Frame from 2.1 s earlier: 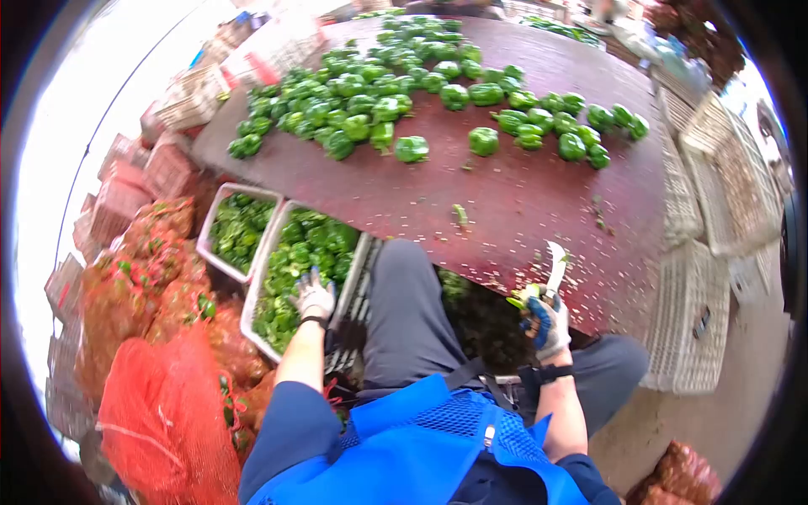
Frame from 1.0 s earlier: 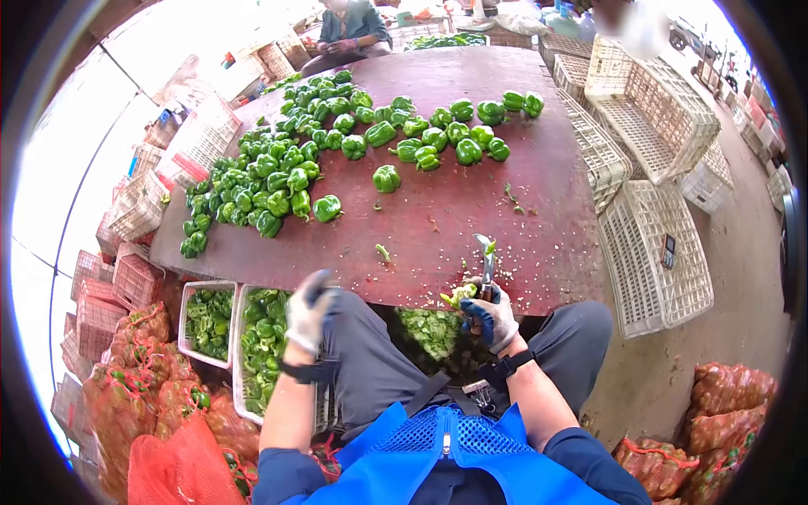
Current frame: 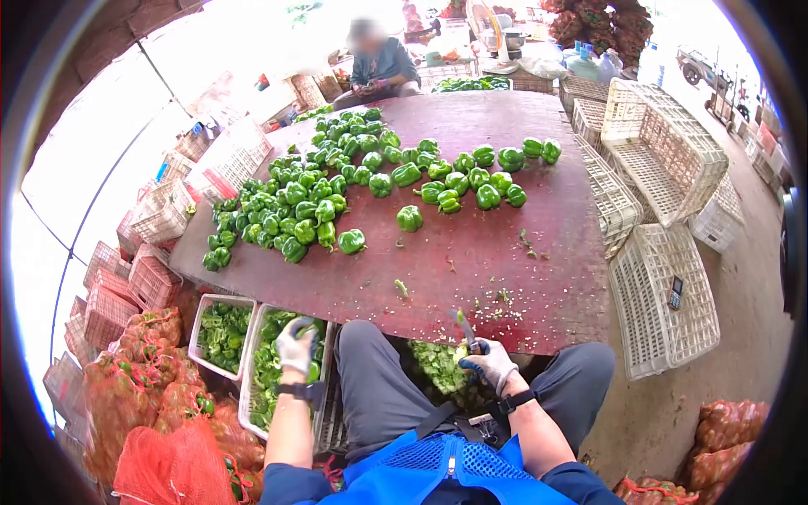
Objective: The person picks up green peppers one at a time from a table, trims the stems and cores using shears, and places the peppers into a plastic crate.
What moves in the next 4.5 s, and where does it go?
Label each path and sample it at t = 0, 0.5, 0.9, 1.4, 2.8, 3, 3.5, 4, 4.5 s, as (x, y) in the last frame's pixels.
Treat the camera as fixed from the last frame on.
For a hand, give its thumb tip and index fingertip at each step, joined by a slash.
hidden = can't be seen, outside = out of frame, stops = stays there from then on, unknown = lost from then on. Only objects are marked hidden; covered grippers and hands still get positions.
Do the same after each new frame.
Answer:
curved knife: (467, 331) (497, 297) (564, 215) (567, 145) (460, 145) (451, 159) (436, 187) (464, 189) (559, 232)
green bell pepper: (487, 197) (487, 197) (487, 197) (487, 197) (463, 300) (466, 309) hidden hidden hidden
long-stemmed green pepper: (478, 178) (478, 178) (478, 178) (478, 178) (465, 232) (470, 251) (468, 282) stops
large green bell pepper: (511, 159) (511, 159) (511, 159) (511, 159) (475, 206) (467, 221) (452, 253) stops
light green lobed pepper: (448, 201) (448, 201) (448, 201) (448, 201) (427, 214) (419, 231) (399, 259) stops
small light green pepper: (501, 182) (501, 182) (501, 182) (501, 182) (484, 257) (493, 260) (495, 280) stops
small round green pepper: (515, 196) (515, 196) (515, 196) (515, 196) (503, 222) (497, 231) (495, 248) (514, 268) (541, 284)
blocky green bell pepper: (550, 151) (550, 151) (550, 151) (550, 151) (480, 184) (472, 197) (462, 226) (475, 234) (475, 234)
green bell pepper: (533, 148) (533, 148) (533, 148) (533, 148) (464, 168) (455, 183) (444, 210) (455, 218) (453, 213)
green bell pepper: (484, 155) (484, 155) (484, 155) (484, 155) (453, 177) (442, 193) (424, 219) stops
green bell pepper: (457, 183) (457, 183) (457, 183) (457, 183) (444, 196) (438, 215) (422, 246) stops
left hand: (314, 334)/(310, 323) (325, 315)/(317, 301) (364, 255)/(343, 234) (378, 243)/(361, 219) (384, 243)/(366, 217) (384, 242)/(367, 217) (386, 241)/(365, 218) (381, 247)/(364, 223) (436, 279)/(439, 267)
right hand: (461, 362)/(460, 348) (487, 323)/(487, 314) (553, 232)/(556, 229) (564, 154)/(566, 148) (462, 158)/(457, 158) (455, 175)/(449, 171) (441, 200)/(435, 198) (465, 205)/(464, 203) (550, 250)/(552, 253)

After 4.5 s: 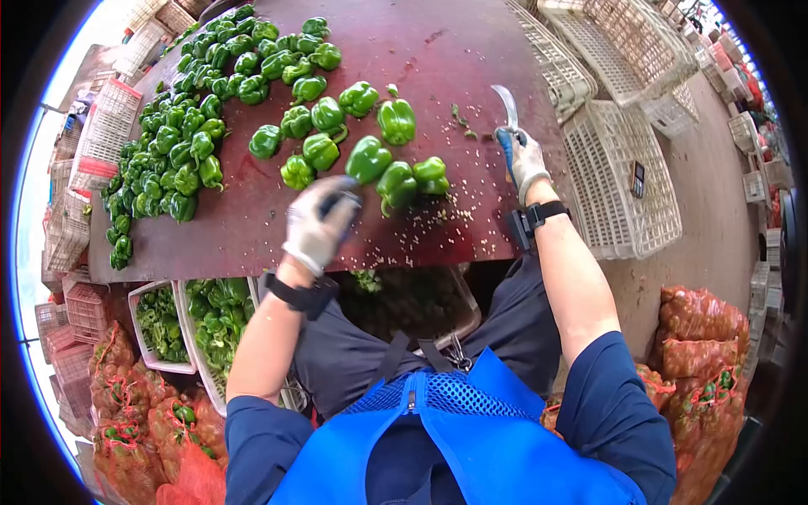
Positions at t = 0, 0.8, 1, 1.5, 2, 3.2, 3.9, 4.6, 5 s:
curved knife: (509, 109) (553, 136) (558, 138) (476, 176) (414, 236) (425, 238) (450, 223) (436, 225) (424, 242)
green bell pepper: hidden hidden (434, 305) (382, 249) (400, 249) (402, 256) (418, 261) (419, 263) (417, 280)
small round green pepper: (493, 176) (538, 198) (517, 195) (490, 184) stops
left hand: (353, 203)/(353, 184) (430, 299)/(428, 271) (440, 322)/(429, 288) (390, 273)/(378, 229) (412, 271)/(394, 236) (401, 266)/(389, 242) (406, 273)/(404, 256) (429, 298)/(415, 243) (423, 280)/(423, 256)
right hand: (499, 132)/(500, 134) (542, 153)/(542, 163) (536, 149)/(532, 158) (471, 210)/(463, 198) (428, 266)/(422, 246) (424, 275)/(425, 261) (441, 267)/(434, 261) (429, 265)/(427, 256) (427, 290)/(422, 256)

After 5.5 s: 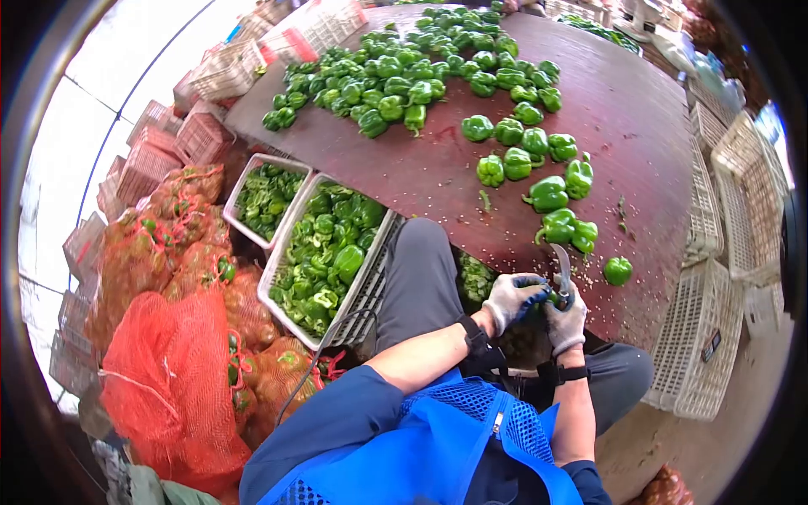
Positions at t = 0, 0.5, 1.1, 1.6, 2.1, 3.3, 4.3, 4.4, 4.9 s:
curved knife: (563, 268) (569, 270) (549, 275) (587, 266) (561, 261) (593, 266) (583, 257) (581, 256) (557, 265)
green bell pepper: (543, 295) (419, 215) hidden hidden hidden hidden hidden hidden hidden
long-stemmed green pepper: (558, 226) (558, 226) (558, 226) (560, 224) (538, 255) (547, 276) (553, 282) (552, 283) (543, 296)
left hand: (543, 290)/(545, 284) (410, 204)/(411, 196) (318, 258)/(315, 255) (563, 247)/(567, 203) (545, 276)/(545, 240) (552, 285)/(554, 270) (557, 310)/(565, 263) (556, 312)/(563, 268) (546, 320)/(557, 287)
right hand: (546, 301)/(556, 277) (548, 298)/(548, 286) (539, 302)/(542, 296) (570, 284)/(568, 282) (552, 282)/(553, 282) (564, 290)/(568, 272) (563, 288)/(561, 272) (563, 288)/(559, 273) (549, 300)/(544, 291)

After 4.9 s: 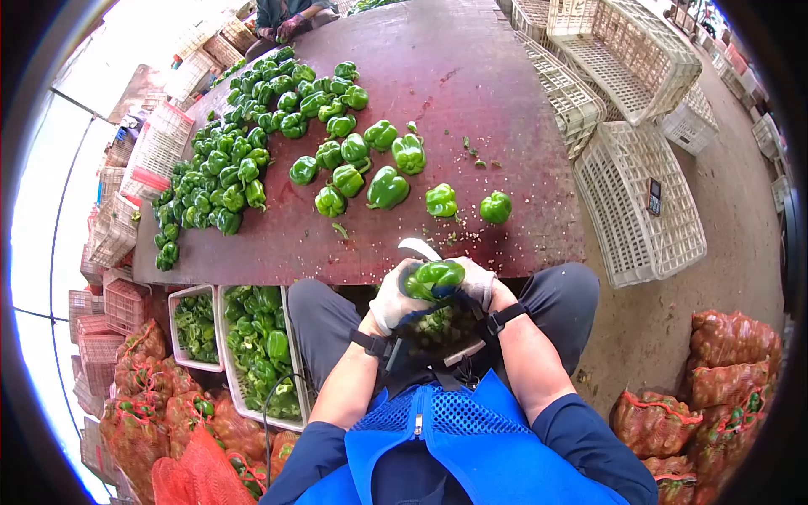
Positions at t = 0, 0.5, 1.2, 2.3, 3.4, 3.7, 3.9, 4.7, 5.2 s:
curved knife: (423, 249) (427, 242) (448, 227) (417, 274) (406, 272) (435, 235) (441, 226) (418, 263) (427, 234)
long-stemmed green pepper: (436, 279) (425, 274) (413, 272) (246, 368) hidden hidden hidden hidden hidden
large green bell pepper: (386, 188) (386, 188) (386, 188) (386, 188) (386, 188) (386, 188) (390, 186) (396, 244) (413, 263)
left hand: (436, 306)/(430, 270) (426, 297)/(421, 266) (420, 274)/(415, 261) (269, 364)/(248, 359) (236, 305)/(228, 297) (378, 208)/(353, 171) (401, 202)/(375, 175) (405, 261)/(381, 240) (410, 274)/(413, 251)
right hand: (434, 284)/(427, 277) (428, 278)/(426, 275) (432, 264)/(439, 252) (426, 305)/(424, 294) (418, 295)/(421, 287) (435, 260)/(439, 259) (441, 254)/(442, 254) (418, 281)/(426, 281) (417, 287)/(420, 249)

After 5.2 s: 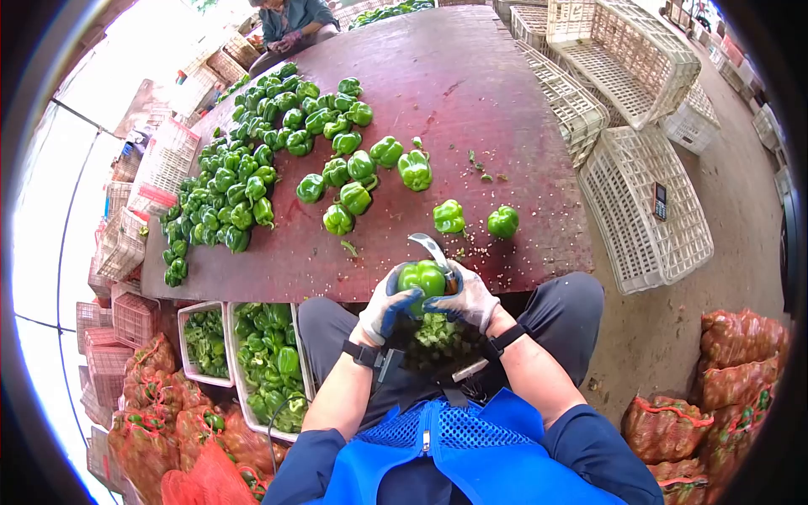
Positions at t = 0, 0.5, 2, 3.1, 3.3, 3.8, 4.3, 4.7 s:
curved knife: (436, 251) (453, 242) (441, 251) (431, 257) (423, 262) (426, 262) (417, 263) (420, 278)
large green bell pepper: (422, 280) (428, 287) (416, 276) (419, 293) (416, 293) (417, 300) (322, 312) (229, 370)
left hand: (419, 292)/(422, 268) (418, 284)/(433, 273) (421, 295)/(404, 267) (411, 308)/(410, 277) (412, 306)/(409, 278) (404, 300)/(400, 283) (300, 309)/(301, 295) (230, 374)/(214, 371)
right hand: (427, 304)/(429, 266) (440, 291)/(437, 268) (434, 297)/(436, 269) (436, 315)/(424, 278) (436, 318)/(423, 272) (432, 306)/(424, 281) (426, 310)/(422, 285) (429, 310)/(426, 293)

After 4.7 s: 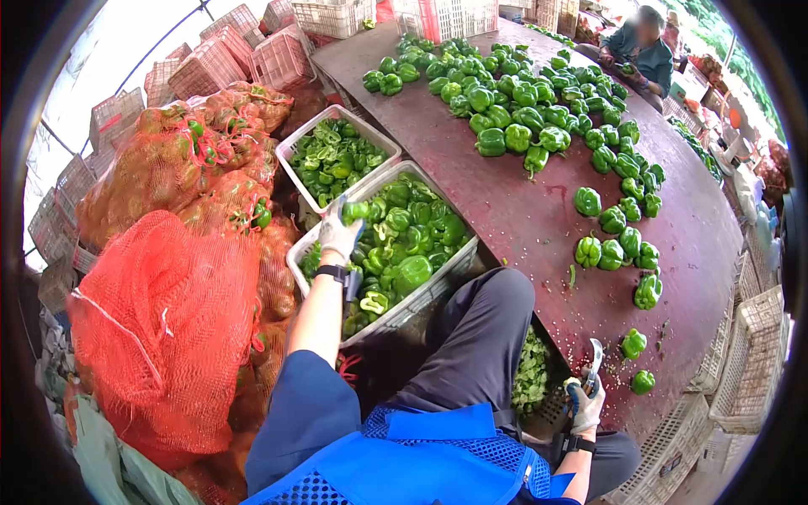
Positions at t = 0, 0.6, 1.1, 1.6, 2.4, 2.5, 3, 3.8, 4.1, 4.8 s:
curved knife: (595, 360) (563, 368) (598, 358) (617, 355) (587, 378) (596, 363) (630, 370) (638, 376) (627, 371) (612, 368)
light green lobed pepper: (588, 251) (588, 251) (588, 251) (601, 320) (589, 361) (592, 357) (607, 374) (601, 389) (593, 388) (580, 383)
left hand: (357, 218)/(344, 198) (358, 236)/(337, 215) (576, 242)/(584, 220) (605, 320)/(600, 304) (586, 360)/(588, 346) (593, 352)/(588, 344) (602, 376)/(607, 362) (592, 386)/(602, 376) (592, 376)/(596, 374) (591, 389)/(593, 381)
right hand: (575, 384)/(583, 371) (555, 390)/(562, 382) (582, 379)/(587, 372) (603, 377)/(604, 370) (582, 382)/(585, 379) (587, 380)/(589, 377) (608, 384)/(608, 373) (613, 394)/(614, 381) (602, 399)/(608, 380) (587, 394)/(596, 379)

